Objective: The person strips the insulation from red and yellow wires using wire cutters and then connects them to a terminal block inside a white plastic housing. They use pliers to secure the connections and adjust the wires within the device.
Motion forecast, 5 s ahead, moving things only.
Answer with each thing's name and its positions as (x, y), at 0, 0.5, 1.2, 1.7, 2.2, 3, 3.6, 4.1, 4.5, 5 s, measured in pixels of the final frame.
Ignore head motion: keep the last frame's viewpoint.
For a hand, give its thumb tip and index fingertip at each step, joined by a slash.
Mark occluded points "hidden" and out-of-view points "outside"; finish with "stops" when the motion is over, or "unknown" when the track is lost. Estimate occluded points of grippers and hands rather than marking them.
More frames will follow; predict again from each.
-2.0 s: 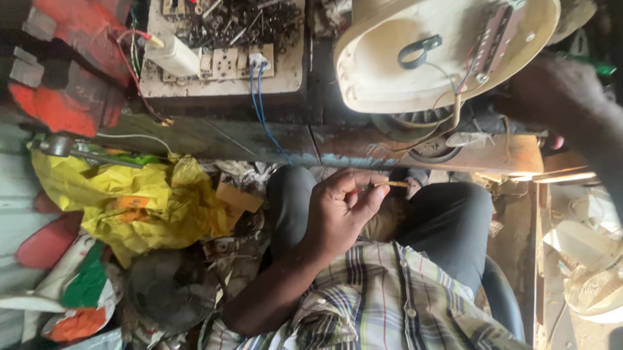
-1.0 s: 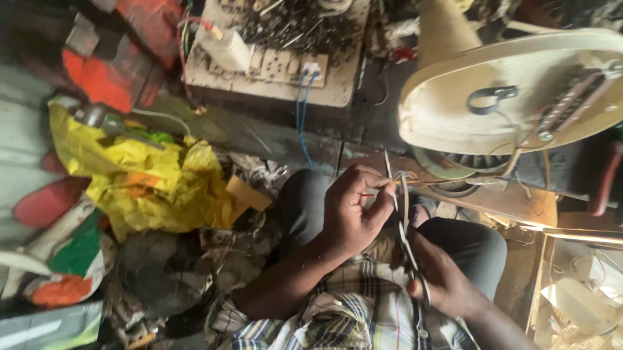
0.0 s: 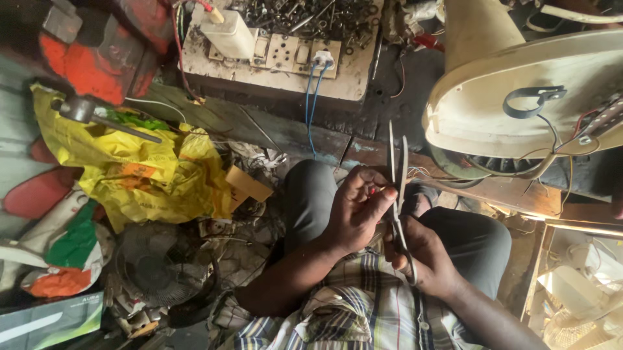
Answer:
large metal scissors: (397, 209) (384, 222) (482, 238) (485, 232) (445, 221) (387, 203) (399, 190) (395, 189) (393, 195) (398, 203)
thin red wire: (365, 206) (358, 208) (367, 219) (350, 201) (329, 179) (365, 193) (370, 205) (376, 201) (364, 178) (382, 205)
thin yellow insulation sleeve: hidden hidden (391, 221) (398, 221) (398, 197) (398, 146) (395, 162) (394, 170) (393, 176) (392, 184)
left hand: (391, 194)/(387, 188) (344, 180)/(345, 172) (379, 221)/(375, 218) (392, 231)/(392, 213) (327, 56)/(326, 46) (380, 153)/(377, 143) (394, 172)/(394, 158) (391, 178)/(391, 167) (378, 184)/(382, 173) (397, 196)/(396, 177)
right hand: (399, 265)/(388, 241) (388, 278)/(393, 238) (413, 240)/(427, 226) (417, 234)/(424, 228) (424, 220)/(412, 216) (380, 261)/(371, 220) (386, 244)/(386, 219) (371, 232)/(382, 217) (374, 229)/(401, 219) (380, 243)/(389, 233)

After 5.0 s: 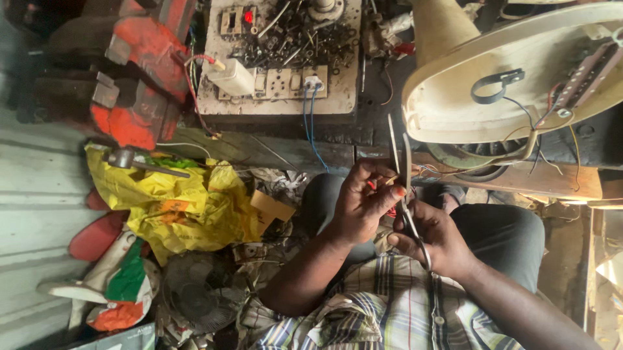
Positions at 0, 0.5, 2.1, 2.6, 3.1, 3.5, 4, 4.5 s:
large metal scissors: (405, 199) (401, 199) (404, 214) (445, 227) (481, 262) (548, 277) outside outside
thin red wire: (385, 202) (382, 200) (377, 219) (348, 170) (324, 131) (309, 105) (358, 171) (415, 214)
left hand: (398, 192)/(394, 174) (392, 186)/(386, 176) (376, 177)/(368, 173) unknown
right hand: (393, 240)/(401, 230) (391, 240)/(398, 231) (436, 252)/(412, 254) (450, 265)/(441, 240) (487, 277)/(481, 266) (543, 283)/(533, 276) outside outside

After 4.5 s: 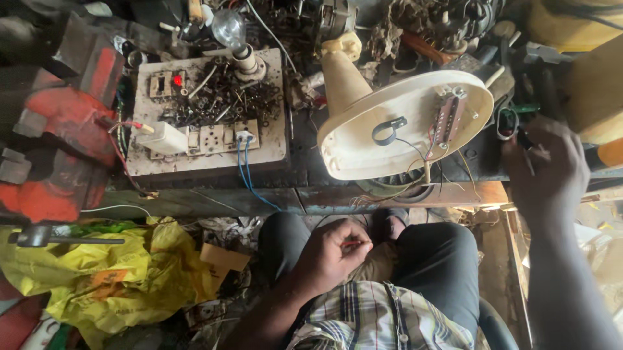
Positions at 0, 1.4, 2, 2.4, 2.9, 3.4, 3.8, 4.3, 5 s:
thin red wire: (354, 244) (375, 257) (378, 260) (393, 265) (393, 267) (398, 259) stops
left hand: (369, 247)/(363, 243) (387, 268)/(385, 267) (387, 271)/(390, 269) (396, 267)/(394, 257) (399, 267)/(393, 256) (391, 261)/(395, 254) (393, 264)/(396, 257) (391, 266)/(392, 262) (388, 262)/(390, 261)
right hand: (506, 152)/(524, 152) (398, 273)/(401, 262) (400, 274)/(403, 269) (403, 269)/(404, 264) (404, 268)/(404, 266) (418, 262)/(419, 258) (412, 265)/(413, 261) (409, 269)/(408, 262) (404, 270)/(406, 264)

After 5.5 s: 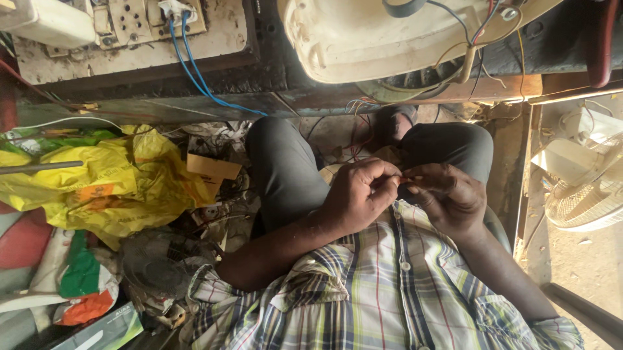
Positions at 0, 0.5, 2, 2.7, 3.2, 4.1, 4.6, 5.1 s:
large metal scissors: hidden hidden hidden outside outside outside outside (525, 65)
thin red wire: (403, 179) (402, 181) (400, 184) (405, 181) (404, 184) (417, 184) (412, 170) (393, 160)
left hand: (396, 180)/(398, 177) (396, 183)/(397, 178) (396, 187)/(396, 177) (400, 184)/(400, 176) (402, 189)/(402, 174) (413, 191)/(413, 181) (410, 175)/(408, 170) (394, 162)/(391, 160)
right hand: (410, 188)/(420, 185) (411, 191)/(416, 185) (412, 185)/(411, 182) (418, 185)/(417, 182) (413, 192)/(420, 190) (423, 194)/(427, 187) (565, 52)/(592, 49) outside

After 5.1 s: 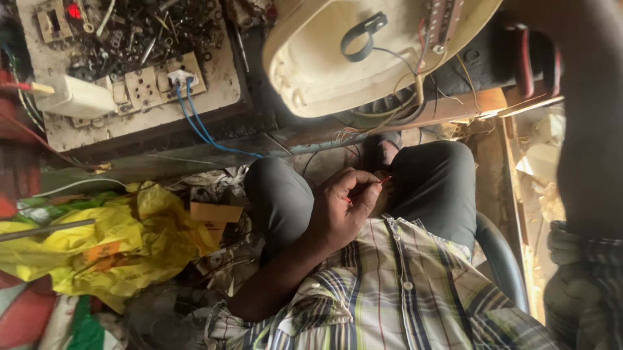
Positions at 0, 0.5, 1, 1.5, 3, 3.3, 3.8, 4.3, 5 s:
large metal scissors: (475, 89) (442, 145) (414, 193) (405, 192) (404, 198) (403, 199) (401, 200) (400, 200) (407, 208)
thin red wire: (378, 184) (371, 178) (396, 185) (402, 187) (397, 194) (399, 199) (397, 194) (393, 192) (403, 204)
left hand: (379, 186)/(376, 184) (370, 182)/(369, 184) (395, 192)/(398, 185) (396, 195)/(399, 185) (390, 196)/(393, 194) (392, 199)/(400, 199) (391, 205)/(399, 198) (389, 204)/(394, 196) (399, 218)/(404, 209)
right hand: (521, 3)/outside (617, 165)/(611, 162) (404, 245)/(420, 194) (394, 241)/(415, 193) (393, 237)/(422, 192) (392, 239)/(418, 194) (396, 218)/(420, 203) (403, 210)/(420, 203) (422, 215)/(435, 212)

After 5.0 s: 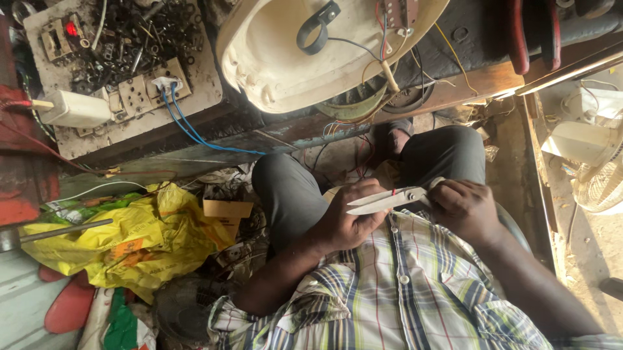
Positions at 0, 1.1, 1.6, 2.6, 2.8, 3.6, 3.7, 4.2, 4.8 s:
large metal scissors: (407, 195) (408, 183) (410, 183) (563, 169) (508, 165) (476, 142) (477, 144) (438, 185) (403, 185)
thin red wire: (392, 192) (394, 179) (396, 177) (394, 187) (406, 196) (401, 193) (401, 194) (367, 187) (378, 191)
left hand: (389, 207)/(394, 198) (389, 192)/(389, 185) (390, 191)/(394, 181) (391, 188)/(396, 186) (401, 201)/(402, 198) (401, 199)/(399, 196) (401, 201)/(400, 198) (389, 186)/(387, 182) (388, 196)/(384, 188)
right hand: (423, 203)/(436, 199) (404, 208)/(430, 186) (417, 192)/(435, 187) (507, 189)/(505, 174) (430, 201)/(428, 182) (414, 194)/(423, 183) (415, 193)/(424, 183) (421, 230)/(439, 189) (395, 226)/(419, 183)

